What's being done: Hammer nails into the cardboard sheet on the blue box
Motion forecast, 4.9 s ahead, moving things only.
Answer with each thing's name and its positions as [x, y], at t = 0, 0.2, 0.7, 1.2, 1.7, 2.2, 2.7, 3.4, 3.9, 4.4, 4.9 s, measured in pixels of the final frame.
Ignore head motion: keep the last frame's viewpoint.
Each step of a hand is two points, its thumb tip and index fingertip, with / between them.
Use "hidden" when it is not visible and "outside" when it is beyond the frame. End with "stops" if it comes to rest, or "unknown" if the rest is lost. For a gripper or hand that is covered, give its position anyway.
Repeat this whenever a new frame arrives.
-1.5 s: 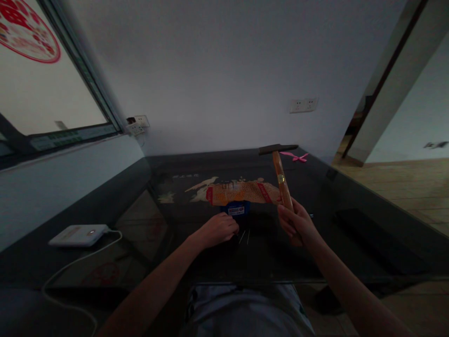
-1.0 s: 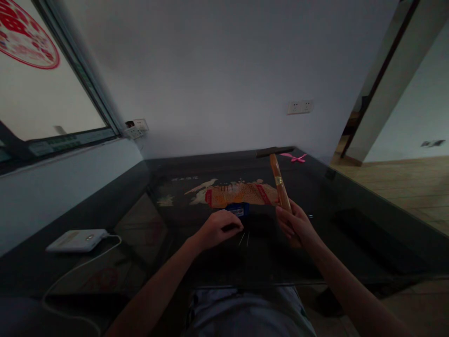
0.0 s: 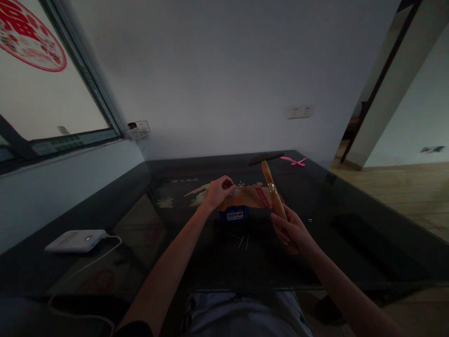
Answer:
wooden-handled hammer: [272, 189] [271, 188] [264, 183] [263, 189] [262, 186] [263, 182] [263, 187] [262, 185] [264, 181] [280, 181] [274, 183]
left hand: [234, 187]/[233, 186] [234, 188]/[234, 187] [235, 189]/[234, 189] [234, 191]/[234, 189] [235, 191]/[234, 190] [236, 191]/[235, 190] [235, 192]/[234, 190] [236, 192]/[234, 190] [236, 192]/[236, 187] [234, 215]/[238, 214] [236, 239]/[238, 237]
right hand: [272, 215]/[272, 211] [270, 215]/[271, 212] [275, 213]/[274, 207] [281, 215]/[283, 210] [279, 213]/[283, 209] [281, 210]/[283, 209] [280, 214]/[282, 210] [280, 215]/[277, 208] [269, 210]/[269, 204] [276, 204]/[276, 206] [271, 208]/[273, 210]

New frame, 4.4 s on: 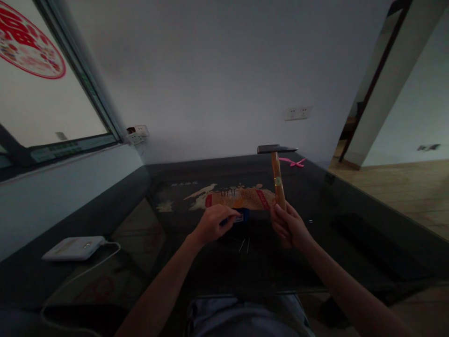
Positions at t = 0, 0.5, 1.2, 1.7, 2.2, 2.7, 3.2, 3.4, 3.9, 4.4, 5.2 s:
wooden-handled hammer: [279, 183] [273, 184] [273, 183] [271, 184] [271, 185] [267, 188] [267, 180] [269, 179] [267, 183] stops
thin metal nail: [236, 239] [239, 236] [243, 232] [230, 182] [235, 190] [237, 192] stops
left hand: [234, 217]/[238, 216] [237, 241]/[238, 240] [241, 234]/[247, 235] [230, 182]/[229, 181] [235, 187]/[235, 186] [236, 190]/[237, 189] stops
right hand: [276, 205]/[276, 207] [271, 210]/[273, 211] [270, 209]/[274, 210] [270, 211]/[272, 211] [269, 210]/[272, 210] [267, 213]/[269, 212] [274, 207]/[274, 204] [280, 204]/[281, 200] [283, 209]/[287, 206] [282, 211]/[287, 208] [280, 214]/[285, 211]

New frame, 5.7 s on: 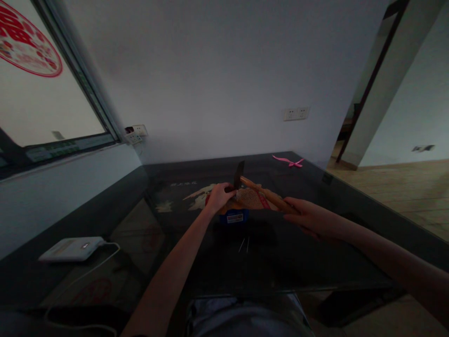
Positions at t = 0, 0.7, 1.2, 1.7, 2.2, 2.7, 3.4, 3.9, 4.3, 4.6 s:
wooden-handled hammer: [266, 194] [274, 181] [276, 182] [278, 184] [278, 185] [275, 189] [273, 190] [274, 179] [270, 181] [269, 187]
thin metal nail: [241, 245] [241, 245] [242, 245] [243, 245] [247, 202] [239, 187] [239, 191] stops
left hand: [236, 191]/[235, 191] [235, 190]/[238, 185] [237, 245]/[243, 246] [240, 243]/[236, 245] [242, 206]/[247, 202] [239, 186]/[239, 186] [238, 191]/[239, 190] stops
right hand: [283, 218]/[282, 213] [273, 203]/[272, 201] [275, 204]/[274, 203] [278, 201]/[277, 201] [276, 202]/[278, 203] [273, 203]/[277, 206] [270, 206]/[272, 206] [287, 208]/[286, 204] [286, 210]/[289, 207] [284, 214]/[289, 212]

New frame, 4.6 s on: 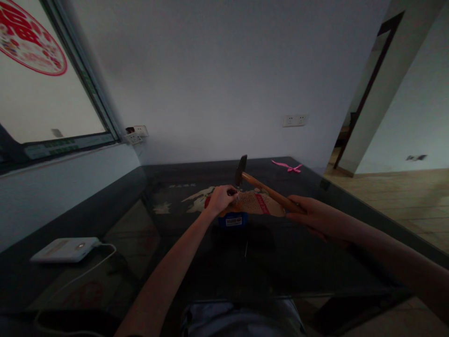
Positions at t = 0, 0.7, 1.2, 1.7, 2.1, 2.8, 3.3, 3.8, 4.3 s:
wooden-handled hammer: [269, 191] [268, 195] [270, 192] [270, 195] [276, 181] [281, 186] [280, 188] [279, 188] [276, 189]
thin metal nail: [246, 250] [246, 250] [246, 250] [246, 250] [246, 250] [247, 249] [252, 239] [244, 191] [241, 192]
left hand: [236, 195]/[237, 194] [237, 196]/[237, 194] [237, 196]/[238, 194] [237, 195]/[237, 187] [251, 241]/[257, 240] [246, 250]/[247, 248] [252, 243]/[260, 236] [244, 191]/[245, 185] [239, 192]/[239, 191]
right hand: [284, 218]/[288, 216] [285, 220]/[289, 217] [285, 220]/[289, 218] [282, 223]/[280, 220] [277, 206]/[276, 202] [279, 208]/[279, 206] [278, 209]/[278, 206] [277, 210]/[278, 207] [275, 211]/[276, 209]

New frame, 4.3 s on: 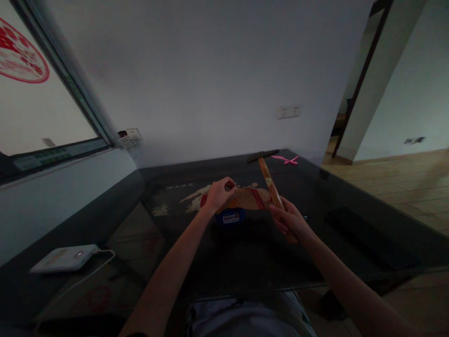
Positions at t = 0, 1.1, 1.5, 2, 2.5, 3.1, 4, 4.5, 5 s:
wooden-handled hammer: [270, 183] [265, 187] [266, 186] [265, 188] [264, 194] [264, 189] [269, 189] [261, 192] [259, 186]
right hand: [270, 205]/[271, 204] [281, 218]/[284, 213] [282, 216]/[287, 212] [281, 217]/[284, 214] [281, 220]/[283, 215] [281, 217]/[283, 214] [284, 220]/[282, 214] [276, 219]/[276, 215] [274, 216]/[273, 211]

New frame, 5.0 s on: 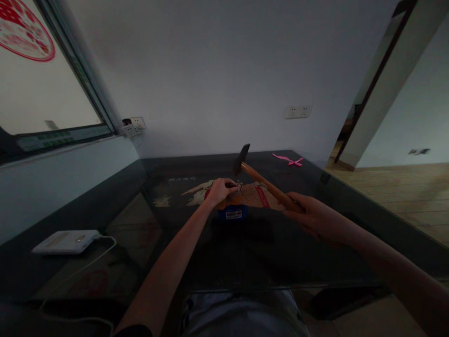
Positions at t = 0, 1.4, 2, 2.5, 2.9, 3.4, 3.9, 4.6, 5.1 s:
wooden-handled hammer: [268, 184] [262, 191] [260, 189] [256, 189] [259, 189] [267, 190] [285, 204] [361, 217] [363, 217]
brown cardboard sheet with red stripes: [243, 197] [243, 197] [243, 197] [243, 197] [243, 197] [243, 197] [243, 197] [243, 197] [255, 193]
blue box: [233, 213] [233, 213] [233, 213] [233, 213] [233, 213] [233, 213] [233, 213] [234, 213] [244, 209]
left hand: [237, 189]/[237, 188] [236, 189]/[236, 188] [230, 190]/[230, 184] [226, 188]/[227, 186] [226, 189]/[227, 187] [226, 190]/[227, 189] [209, 186]/[210, 182] [225, 217]/[224, 203] [239, 209]/[235, 195]
right hand: [282, 215]/[280, 210] [282, 219]/[277, 213] [277, 216]/[271, 209] [274, 215]/[265, 206] [275, 217]/[267, 207] [281, 221]/[276, 210] [294, 244]/[292, 238] [343, 241]/[342, 227] [363, 241]/[361, 233]

